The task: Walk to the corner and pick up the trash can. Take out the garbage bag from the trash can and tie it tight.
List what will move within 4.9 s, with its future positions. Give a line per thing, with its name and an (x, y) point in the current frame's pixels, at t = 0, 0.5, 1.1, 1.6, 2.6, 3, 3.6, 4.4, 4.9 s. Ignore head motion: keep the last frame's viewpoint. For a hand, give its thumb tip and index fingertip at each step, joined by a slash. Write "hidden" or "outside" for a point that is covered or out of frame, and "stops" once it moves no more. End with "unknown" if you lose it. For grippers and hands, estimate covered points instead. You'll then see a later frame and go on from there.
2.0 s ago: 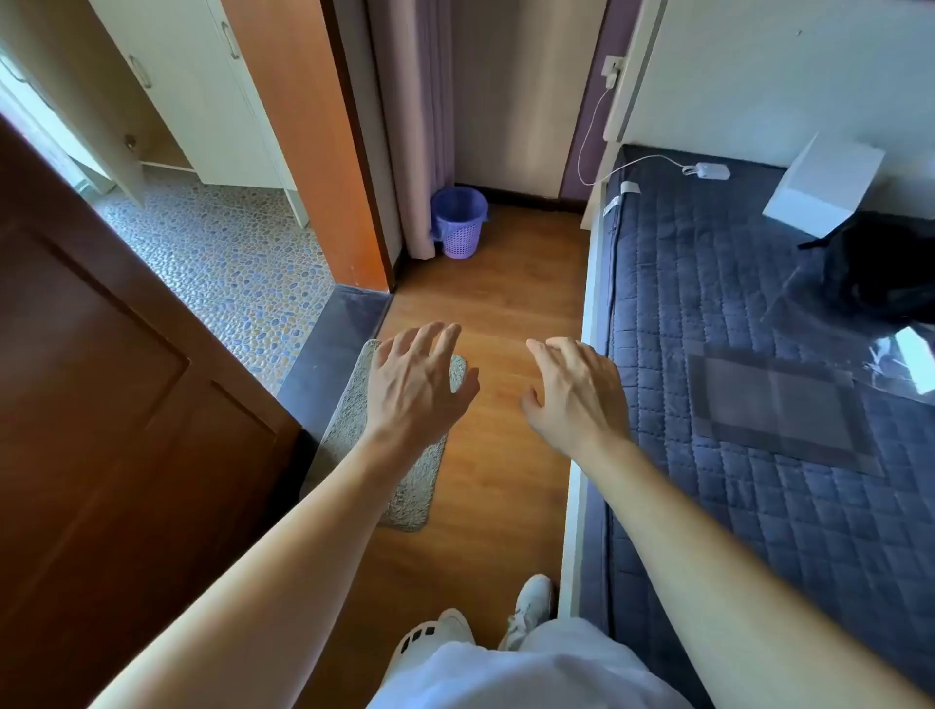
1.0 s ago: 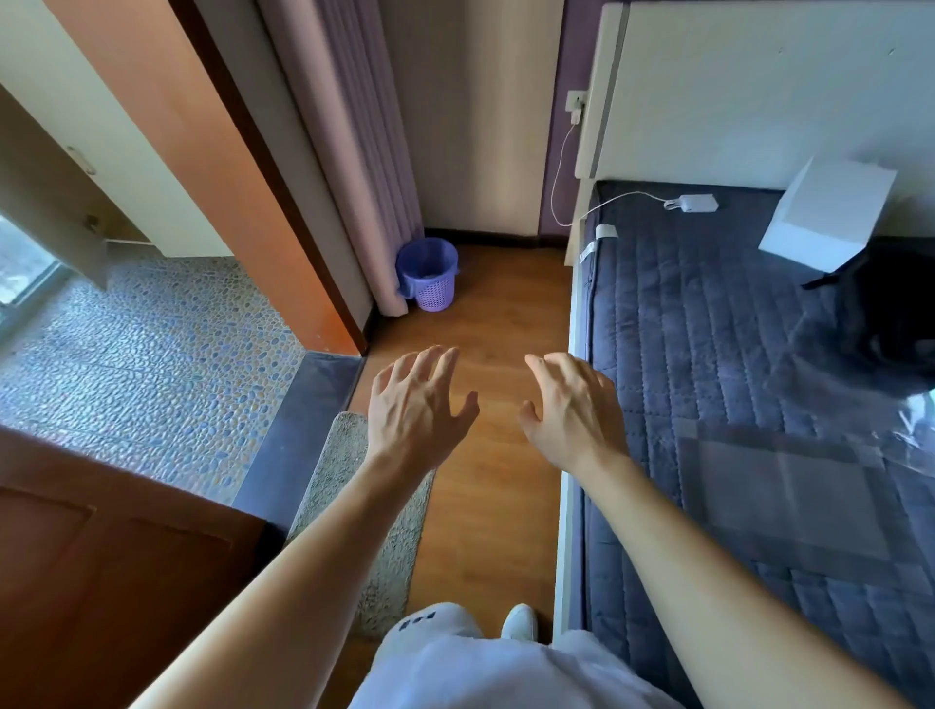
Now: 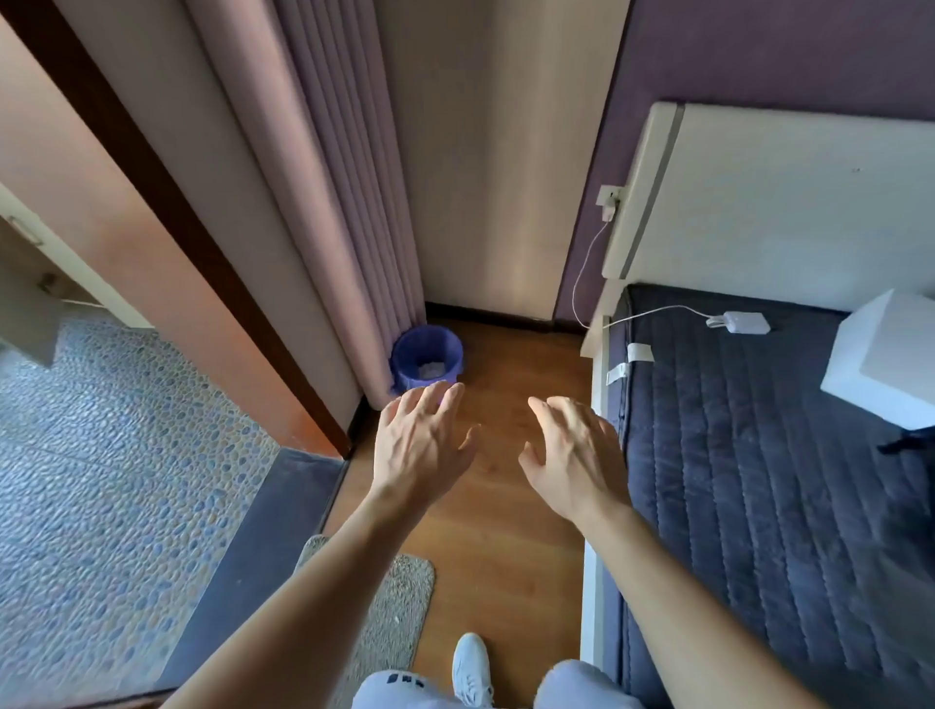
left hand: (475, 430)/(454, 392) (502, 316)/(485, 297) (500, 239)/(479, 227) (429, 225)/(411, 224) (406, 255)/(390, 259) (411, 309)/(397, 311) (418, 370)/(407, 364) (409, 368)/(395, 375) (400, 368)/(401, 378)
right hand: (532, 454)/(536, 412) (549, 328)/(552, 300) (537, 235)/(532, 216) (475, 219)/(470, 203) (454, 240)/(448, 225) (454, 291)/(447, 275) (456, 341)/(451, 326) (452, 351)/(452, 338) (452, 341)/(454, 335)

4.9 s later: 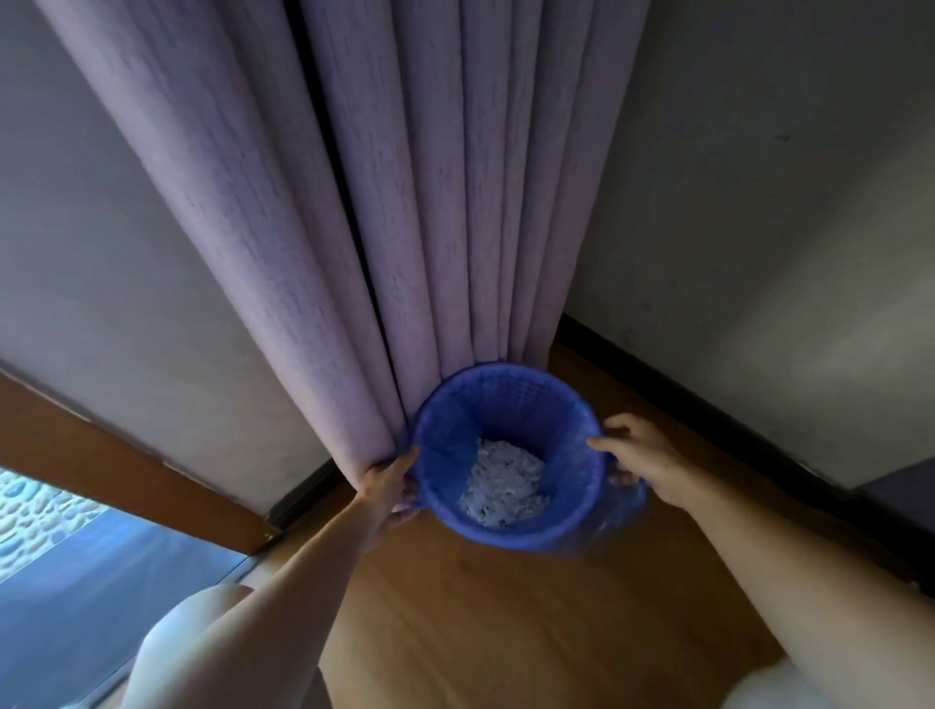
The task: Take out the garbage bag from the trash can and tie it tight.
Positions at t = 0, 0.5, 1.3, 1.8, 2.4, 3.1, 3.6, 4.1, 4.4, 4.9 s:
blue plastic garbage bag: (507, 463) (508, 465) (522, 484) (523, 481) (527, 481) (533, 495) (535, 499) (539, 493) (519, 491) (534, 482)
left hand: (421, 450)/(417, 469) (418, 470)/(423, 482) (420, 402)/(434, 409) (460, 398)/(463, 417) (440, 399)/(438, 401) (445, 408)/(442, 426) (441, 367)/(443, 394) (520, 345)/(533, 346) (482, 343)/(499, 340) (536, 433)/(535, 429)
right hand: (587, 444)/(600, 426) (571, 457)/(594, 454) (603, 406)/(593, 431) (585, 398)/(596, 405) (603, 411)/(606, 414) (600, 443)/(603, 429) (609, 412)/(630, 450) (548, 398)/(550, 336) (485, 397)/(493, 392) (544, 353)/(552, 367)

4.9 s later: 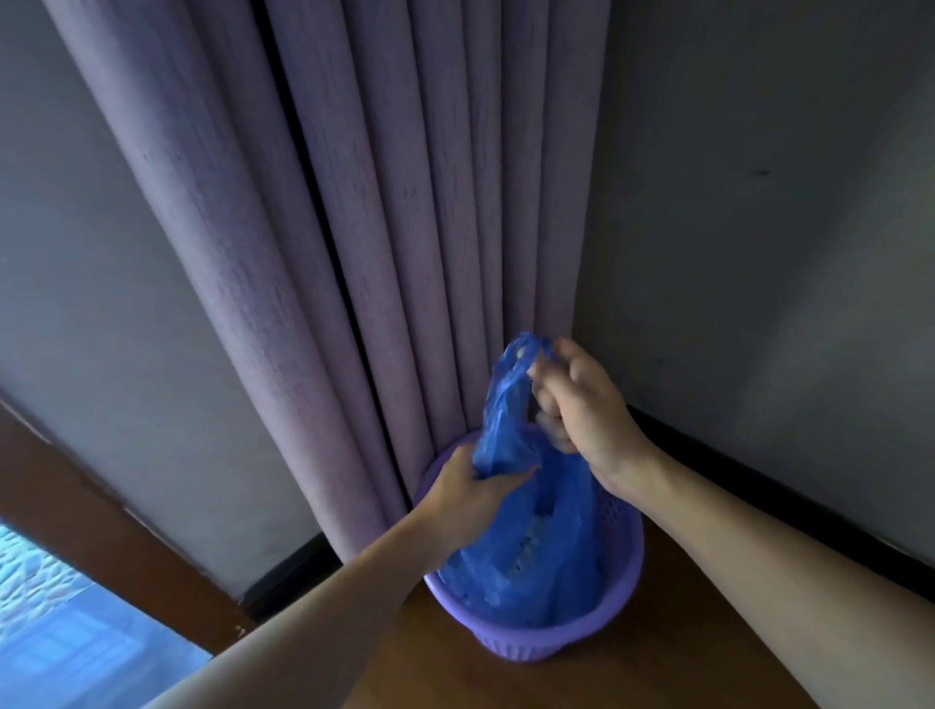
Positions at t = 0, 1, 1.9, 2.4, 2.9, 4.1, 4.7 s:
blue plastic garbage bag: (526, 519) (529, 527) (531, 504) (537, 534) (533, 540) (539, 531) (544, 534)
left hand: (529, 466)/(530, 464) (526, 411)/(540, 425) (469, 402)/(477, 426) (499, 459)/(523, 435) (493, 477)/(510, 453) (544, 454)/(535, 421) (518, 447)/(537, 437)
right hand: (526, 360)/(535, 374) (512, 495)/(508, 412) (584, 369)/(575, 381) unknown

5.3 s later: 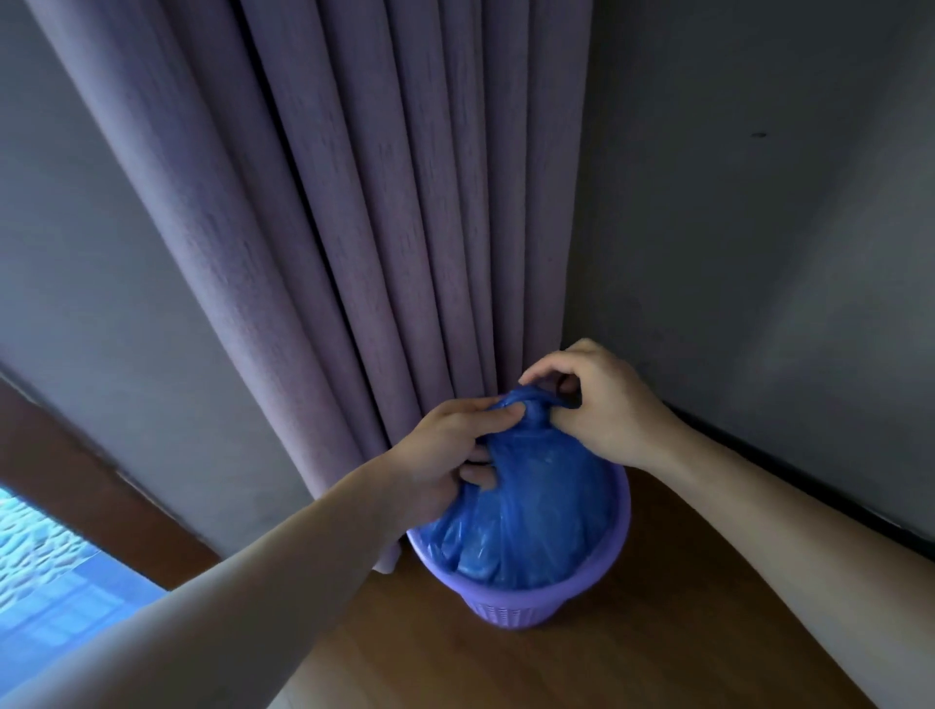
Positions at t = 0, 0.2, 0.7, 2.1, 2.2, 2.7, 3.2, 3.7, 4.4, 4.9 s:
blue plastic garbage bag: (522, 500) (522, 502) (503, 498) (509, 529) (510, 524) (506, 518) (509, 531) (504, 515) (496, 517) (494, 439)
left hand: (527, 413)/(538, 422) (519, 396)/(525, 412) (506, 392)/(516, 415) (462, 477)/(434, 485) (452, 461)/(436, 472) (409, 388)/(409, 393) (453, 463)/(445, 477) (372, 447)/(355, 451) (459, 405)/(461, 419) (472, 360)/(474, 363)
right hand: (547, 411)/(522, 387) (534, 418)/(535, 379) (515, 415)/(518, 403) (606, 406)/(593, 407) (615, 401)/(597, 387) (619, 414)/(589, 417) (613, 420)/(604, 446) (679, 430)/(703, 440) (558, 413)/(553, 413) (518, 359)/(520, 374)

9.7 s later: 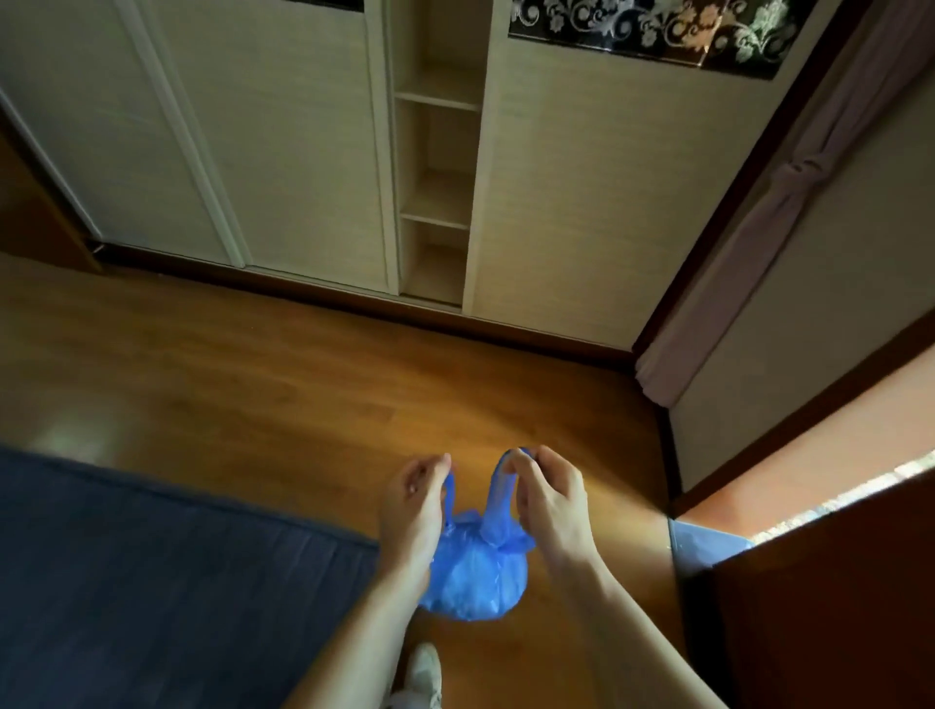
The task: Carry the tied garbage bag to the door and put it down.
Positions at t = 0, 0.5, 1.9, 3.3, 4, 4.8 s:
blue plastic garbage bag: (475, 570) (434, 395) (227, 249) outside outside outside
left hand: (449, 459)/(454, 488) (417, 331)/(426, 333) (160, 234)/(175, 234) outside outside outside
right hand: (514, 463)/(510, 485) (464, 318)/(464, 341) (191, 195)/(206, 212) outside outside outside

